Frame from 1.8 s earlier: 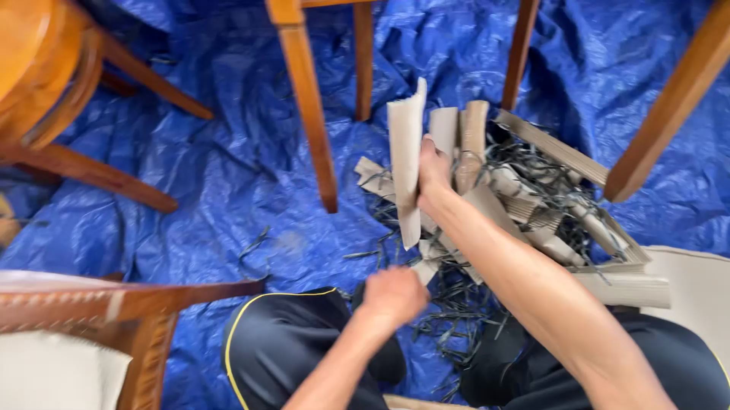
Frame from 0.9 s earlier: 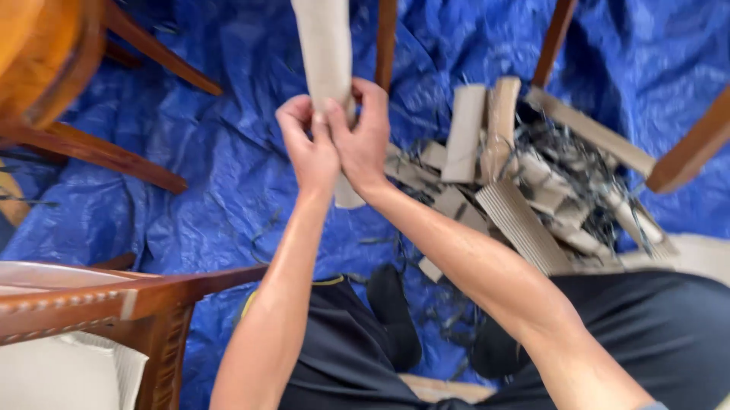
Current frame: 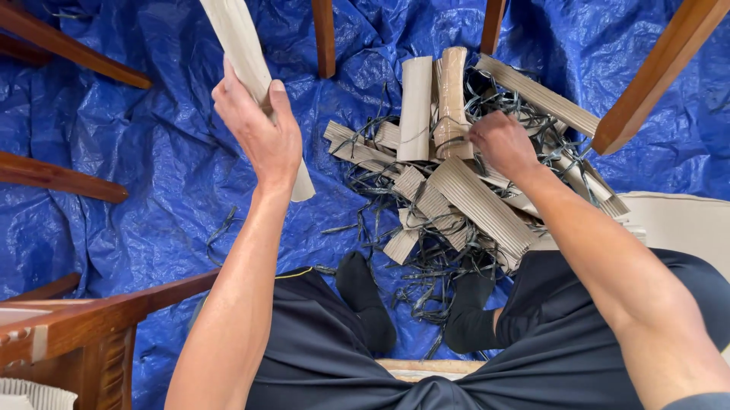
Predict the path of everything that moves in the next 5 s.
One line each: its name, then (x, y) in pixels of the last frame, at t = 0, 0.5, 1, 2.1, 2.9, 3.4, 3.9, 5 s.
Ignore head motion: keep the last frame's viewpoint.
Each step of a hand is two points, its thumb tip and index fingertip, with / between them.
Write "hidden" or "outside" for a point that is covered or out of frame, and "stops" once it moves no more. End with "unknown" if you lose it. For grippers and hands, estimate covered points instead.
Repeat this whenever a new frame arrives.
long corrugated cardboard strip: (258, 82) (254, 79) (244, 72) (244, 58) (260, 77) (260, 79) (243, 76) (244, 73)
dark plastic raffia string: hidden hidden (332, 46) hidden (213, 11) (175, 1) (236, 41) outside
left hand: (277, 83)/(231, 59) (277, 80)/(217, 42) (271, 60)/(203, 31) (248, 17)/outside (211, 16)/(198, 30) outside/(204, 0) (218, 12)/(208, 9) outside
right hand: (473, 137)/(473, 132) (459, 162)/(454, 157) (349, 45)/(353, 47) outside outside/(240, 11) (239, 9)/(272, 10) outside outside

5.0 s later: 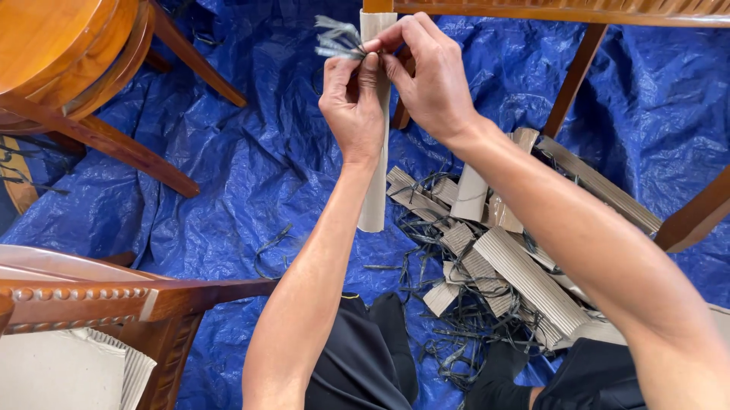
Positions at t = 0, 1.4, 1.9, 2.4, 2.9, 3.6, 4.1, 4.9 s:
dark plastic raffia string: (356, 49) (368, 47) (372, 46) (370, 67) (373, 58) (379, 58) stops
left hand: (375, 58)/(377, 48) (362, 56)/(351, 62) (359, 53)/(352, 70) (367, 67)/(368, 52) (369, 45)/(379, 57) (329, 28)/(345, 53) (367, 57)/(349, 60) (378, 72)/(358, 57)
right hand: (378, 63)/(376, 49) (371, 35)/(374, 50) (370, 32)/(372, 45) (377, 75)/(380, 62) (376, 64)/(389, 60) (413, 64)/(429, 66) (415, 62)/(431, 70) (412, 60)/(425, 66)

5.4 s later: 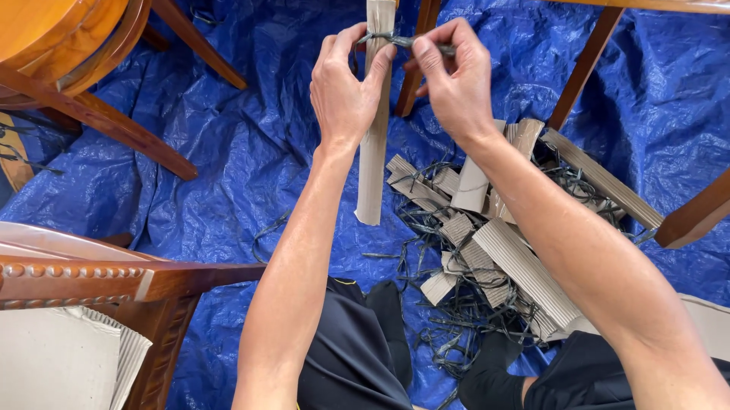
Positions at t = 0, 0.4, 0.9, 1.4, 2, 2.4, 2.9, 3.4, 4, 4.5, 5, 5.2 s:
long corrugated cardboard strip: (376, 114) (373, 116) (374, 89) (371, 95) stops
dark plastic raffia string: (384, 36) (383, 29) (383, 29) (380, 31) (373, 34) (364, 22) (370, 40) (377, 22) (381, 23) (371, 23) stops
left hand: (393, 52)/(365, 31) (389, 45)/(365, 20) (373, 39)/(355, 13) (358, 16)/(346, 47) (352, 21)/(342, 50) (355, 27)/(338, 49) (361, 5)/outside (364, 31)/(368, 8) (372, 25)/(369, 19) (362, 24)/outside (372, 30)/(362, 22) (371, 33)/(362, 32)
right hand: (416, 49)/(424, 53) (372, 116)/(391, 113) (386, 73)/(392, 74) (431, 15)/(412, 31) (392, 40)/(388, 34) (375, 24)/(382, 22) (377, 33)/(369, 24) (383, 9)/(383, 12) (384, 15)/(393, 8) (381, 29)/(384, 27) (382, 31)/(376, 28) (379, 23)/(382, 18)

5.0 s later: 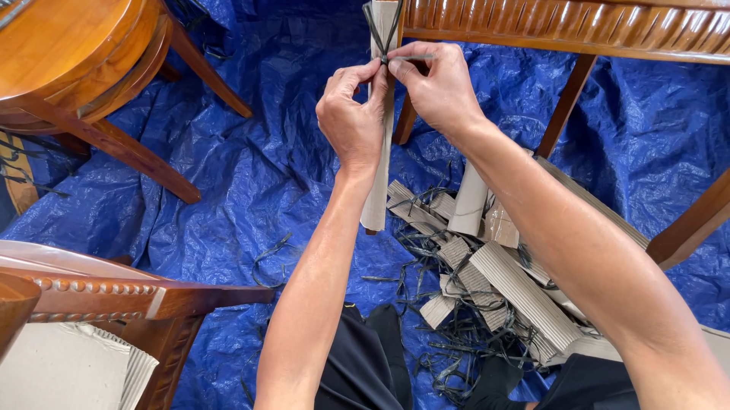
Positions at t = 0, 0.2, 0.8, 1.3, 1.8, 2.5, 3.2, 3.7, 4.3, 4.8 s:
long corrugated cardboard strip: (384, 120) (384, 120) (384, 120) (394, 117) (400, 127) (385, 109) (382, 109) (385, 112) (385, 109) (383, 105)
dark plastic raffia string: (384, 58) (383, 62) (384, 61) (400, 60) stops
dark plastic raffia string: hidden hidden hidden hidden hidden (509, 168) (409, 140) (349, 74) (368, 80) hidden
brown taped cardboard piece: (502, 219) (502, 219) (502, 219) (502, 219) (531, 182) (493, 189) (476, 172) stops
left hand: (383, 64)/(375, 57) (383, 66)/(374, 65) (372, 69)/(365, 73) (374, 92)/(364, 67) (383, 92)/(372, 63) (392, 97)/(367, 68) (387, 111)/(372, 64) (366, 76)/(372, 66) (367, 90)/(373, 81) (384, 113)/(374, 104)
right hand: (391, 64)/(386, 62) (390, 58)/(392, 53) (419, 27)/(432, 22) (478, 193)/(475, 192) (514, 222)/(513, 205) (517, 171)/(514, 175) (401, 72)/(394, 73) (402, 86)/(395, 91) (388, 102)/(403, 106) (396, 98)/(402, 97)

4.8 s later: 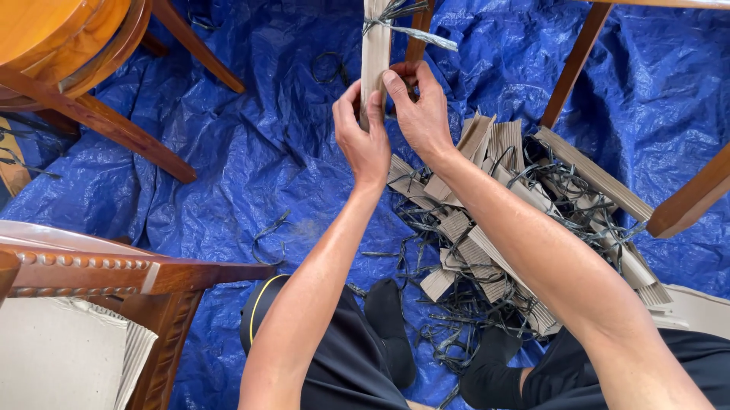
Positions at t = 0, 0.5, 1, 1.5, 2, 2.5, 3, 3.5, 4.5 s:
long corrugated cardboard strip: (374, 82) (375, 82) (379, 89) (376, 90) (380, 90) (380, 97) stops
dark plastic raffia string: hidden hidden hidden hidden hidden hidden (340, 85) (411, 84) (376, 77)
left hand: (375, 90)/(364, 81) (372, 103)/(362, 108) (380, 109)/(365, 94) (369, 104)/(363, 99) (374, 104)/(364, 91) (351, 81)/(379, 111) (359, 77)/(355, 78) (352, 59)/(352, 58) (377, 58)/(371, 43)
right hand: (387, 74)/(394, 73) (379, 74)/(392, 70) (375, 73)/(386, 58) (376, 81)/(394, 88) (383, 82)/(399, 88) (406, 61)/(404, 61) (405, 80)/(397, 74) (417, 70)/(403, 60) (381, 71)/(373, 76)

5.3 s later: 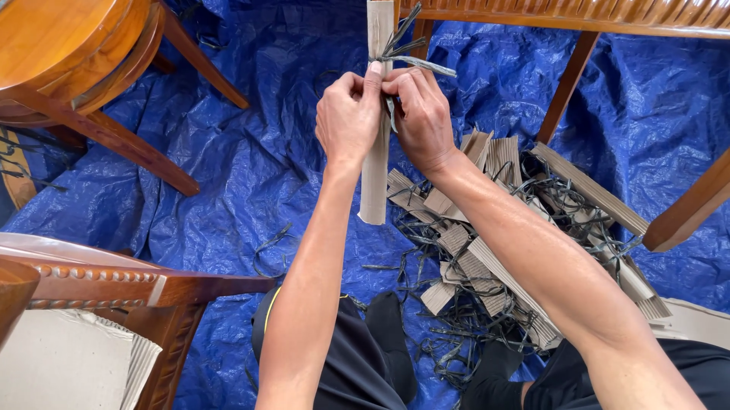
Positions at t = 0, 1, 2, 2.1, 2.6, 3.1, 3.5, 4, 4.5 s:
dark plastic raffia string: (390, 105) (378, 80) (376, 80) (379, 77) (385, 80) (387, 89) (377, 77) stops
left hand: (376, 67)/(368, 94) (339, 71)/(341, 73) (373, 80)/(371, 81) (371, 72)/(368, 70) (374, 82)/(371, 76) (377, 66)/(376, 77) (357, 69)/(362, 71) (351, 65)/(345, 49) (358, 66)/(357, 64)
right hand: (390, 94)/(390, 84) (397, 91)/(391, 88) (374, 91)/(374, 78) (375, 79)/(376, 74) (383, 82)/(386, 73) (386, 77)/(396, 71) (395, 78)/(404, 74) (401, 92)/(413, 85) (377, 93)/(391, 85)

